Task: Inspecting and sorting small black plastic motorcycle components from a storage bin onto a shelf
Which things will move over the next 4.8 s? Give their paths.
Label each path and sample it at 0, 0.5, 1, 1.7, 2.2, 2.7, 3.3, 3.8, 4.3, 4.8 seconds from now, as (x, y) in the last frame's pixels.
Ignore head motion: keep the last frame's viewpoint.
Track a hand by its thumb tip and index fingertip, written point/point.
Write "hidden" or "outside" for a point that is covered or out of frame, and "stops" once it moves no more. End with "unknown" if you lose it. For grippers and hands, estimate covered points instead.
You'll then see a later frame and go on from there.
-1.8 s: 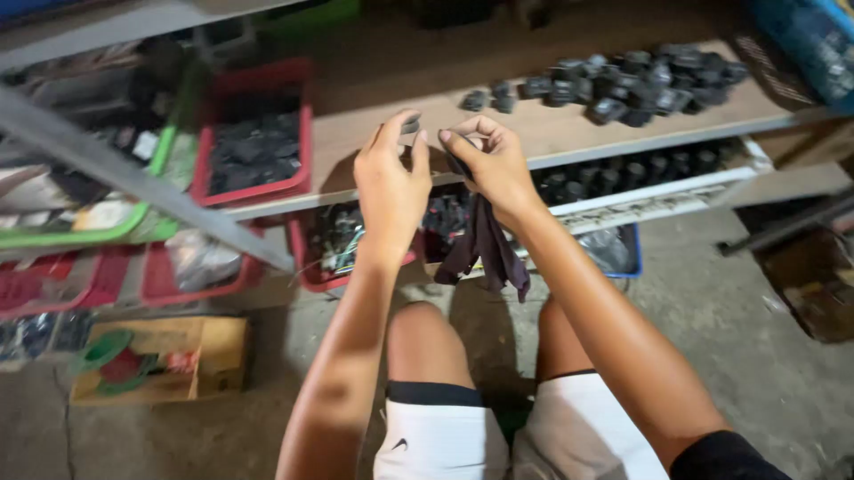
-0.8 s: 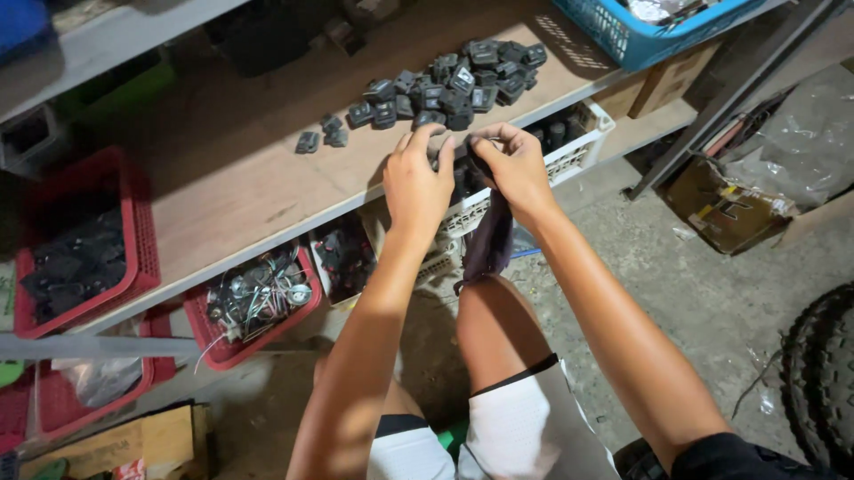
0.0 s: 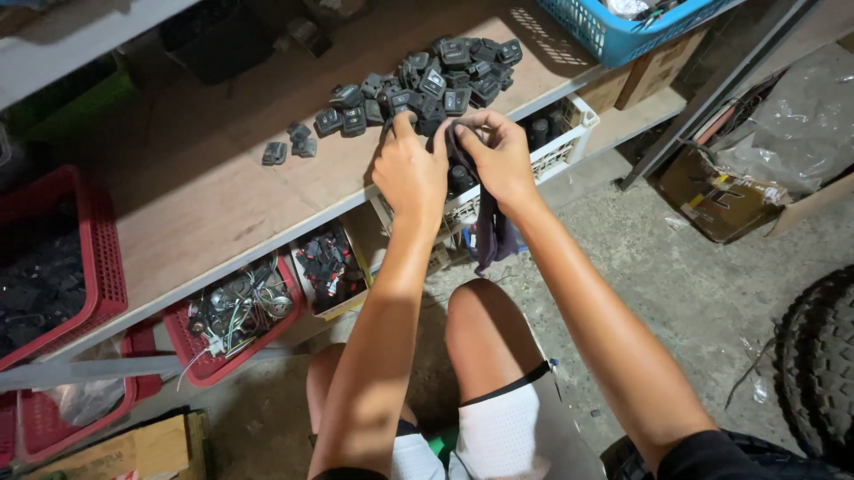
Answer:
dark purple cloth: (491, 220) (481, 216) (475, 221) (472, 219) (433, 250) (333, 461) outside outside outside outside
black plastic switch block: (430, 123) (425, 126) (419, 135) (394, 144) (363, 201) (274, 399) outside outside outside outside
left hand: (446, 130)/(411, 122) (437, 143)/(410, 122) (431, 152)/(404, 135) (412, 158)/(383, 144) (354, 221)/(347, 188) (272, 440)/(258, 362) outside outside outside outside
right hand: (457, 130)/(453, 121) (445, 123)/(433, 101) (438, 122)/(431, 109) (450, 135)/(433, 118) (399, 174)/(395, 158) (275, 392)/(259, 379) outside outside outside outside

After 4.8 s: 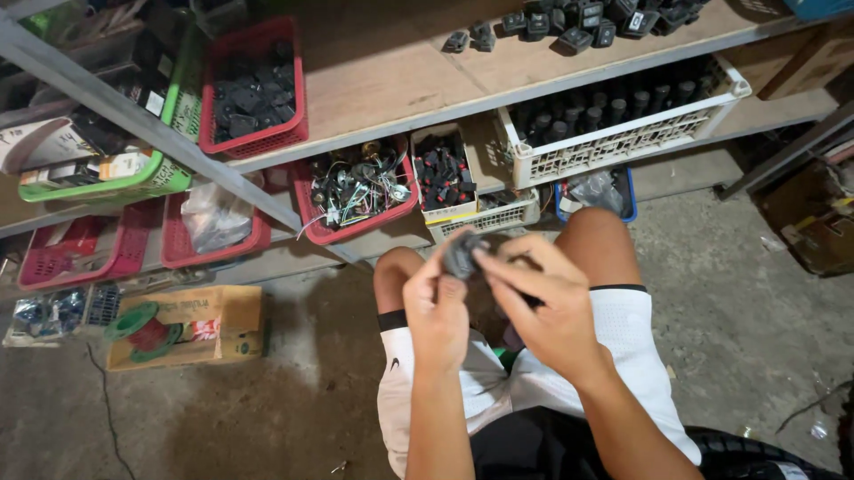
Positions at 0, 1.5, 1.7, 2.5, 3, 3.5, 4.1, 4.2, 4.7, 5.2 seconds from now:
black plastic switch block: (463, 256) (464, 262) (478, 271) (460, 257) (459, 242) (466, 250) (485, 262) stops
left hand: (453, 274)/(467, 232) (444, 283)/(467, 238) (458, 285)/(482, 247) (423, 258)/(452, 229) (459, 251)/(444, 215) (471, 261)/(457, 225) (500, 271)/(484, 235) stops
right hand: (489, 275)/(474, 262) (496, 269)/(483, 255) (507, 260)/(493, 248) (503, 263)/(488, 252) (490, 265)/(485, 252) (490, 274)/(491, 270) (507, 260)/(511, 262) (509, 257)/(511, 259) stops

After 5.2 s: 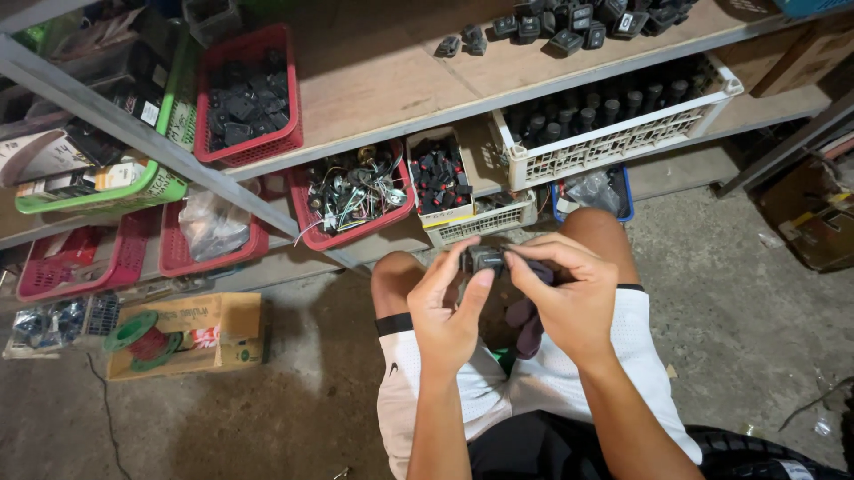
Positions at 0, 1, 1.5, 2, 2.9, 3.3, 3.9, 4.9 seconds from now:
dark purple cloth: (524, 320) (527, 299) (533, 318) (527, 317) (530, 314) (532, 313) (535, 313) (527, 293)
black plastic switch block: (484, 261) (467, 247) (465, 248) (472, 260) (478, 261) (485, 255) (488, 262) (467, 258)
left hand: (494, 270)/(480, 238) (476, 255)/(461, 226) (462, 258)/(452, 222) (476, 264)/(476, 235) (483, 265)/(482, 232) (489, 266)/(483, 227) (503, 273)/(494, 234) (478, 274)/(463, 231)
right hand: (505, 256)/(505, 255) (491, 267)/(492, 271) (507, 262)/(509, 257) (492, 272)/(497, 270) (493, 270)/(498, 269) (503, 257)/(505, 255) (506, 261)/(507, 261) (486, 281)/(487, 282)

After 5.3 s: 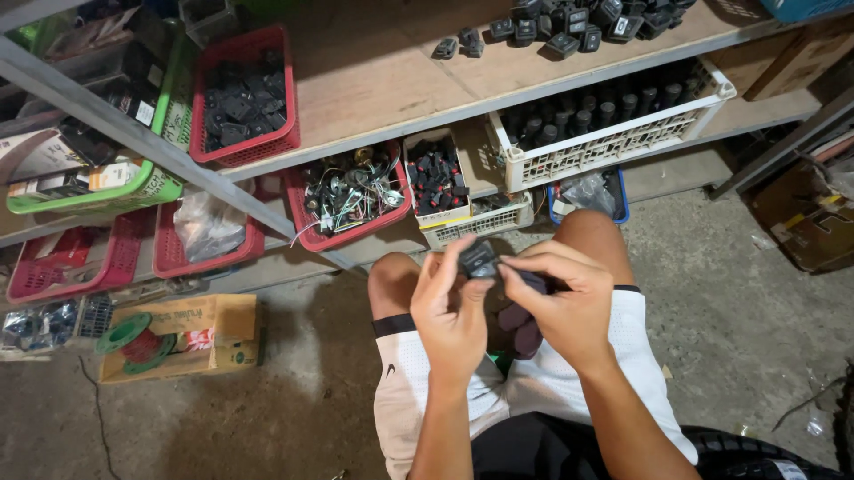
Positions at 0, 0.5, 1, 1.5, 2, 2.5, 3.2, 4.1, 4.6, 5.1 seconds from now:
dark purple cloth: (522, 320) (523, 320) (524, 320) (522, 323) (519, 323) (521, 322) (523, 319) (525, 320) (526, 295) (519, 327)
black plastic switch block: (478, 260) (473, 259) (477, 260) (487, 260) (478, 258) (483, 260) (475, 268) (447, 259) (461, 258) (473, 269)
left hand: (494, 278)/(477, 234) (486, 273)/(470, 235) (490, 273)/(475, 234) (502, 274)/(492, 231) (483, 267)/(482, 233) (478, 270)/(484, 236) (484, 271)/(488, 246) (433, 267)/(442, 233) (468, 270)/(460, 240) (477, 276)/(475, 244)

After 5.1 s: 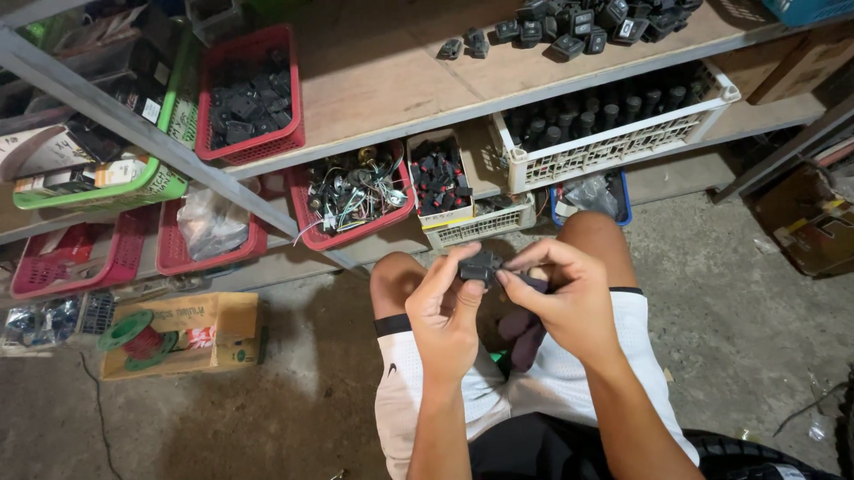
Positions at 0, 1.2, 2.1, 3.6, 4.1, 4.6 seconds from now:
dark purple cloth: (523, 327) (528, 326) (533, 325) (508, 324) stops
black plastic switch block: (478, 268) (487, 266) (486, 270) (455, 264) (456, 262) (463, 269)
left hand: (482, 275)/(480, 244) (494, 271)/(492, 245) (487, 277)/(492, 248) (458, 276)/(448, 244) (466, 276)/(453, 244) (464, 282)/(460, 250)
right hand: (499, 279)/(505, 267) (502, 272)/(500, 274) (503, 274)/(506, 271) (484, 286)/(473, 269) (483, 281)/(474, 263) (487, 292)/(483, 265)

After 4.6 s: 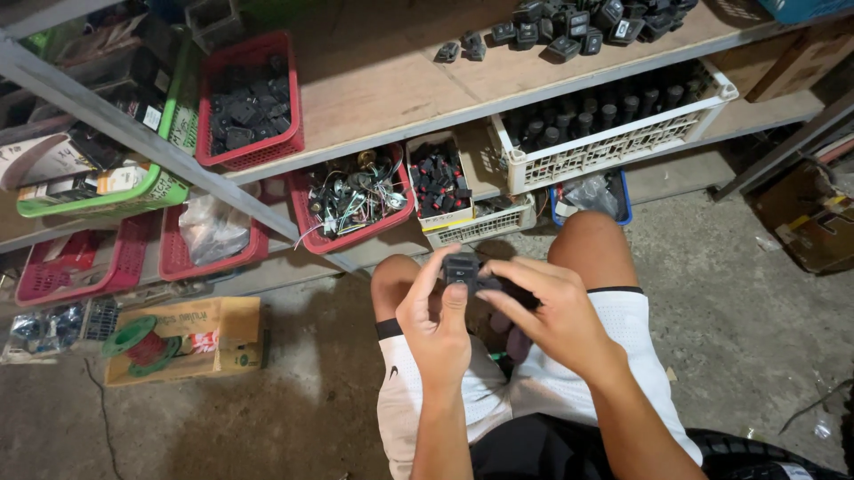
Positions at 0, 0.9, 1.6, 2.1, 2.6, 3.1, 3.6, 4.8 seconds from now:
dark purple cloth: (510, 320) (507, 326) (510, 329) (516, 322) (514, 318) (522, 316) (527, 318) (522, 326)
black plastic switch block: (462, 269) (465, 274) (462, 267) (467, 267) (470, 268) (480, 274) (465, 272) (472, 265)
left hand: (462, 282)/(458, 250) (480, 283)/(459, 258) (465, 272)/(454, 236) (467, 275)/(464, 240) (466, 281)/(465, 245) (481, 282)/(481, 253) (468, 286)/(461, 252) (468, 280)/(468, 246)
right hand: (485, 291)/(481, 265) (487, 289)/(486, 276) (501, 289)/(498, 277) (497, 283)/(497, 270) (485, 294)/(493, 266) (499, 282)/(505, 269) (518, 271)/(518, 257) (506, 279)/(506, 258)

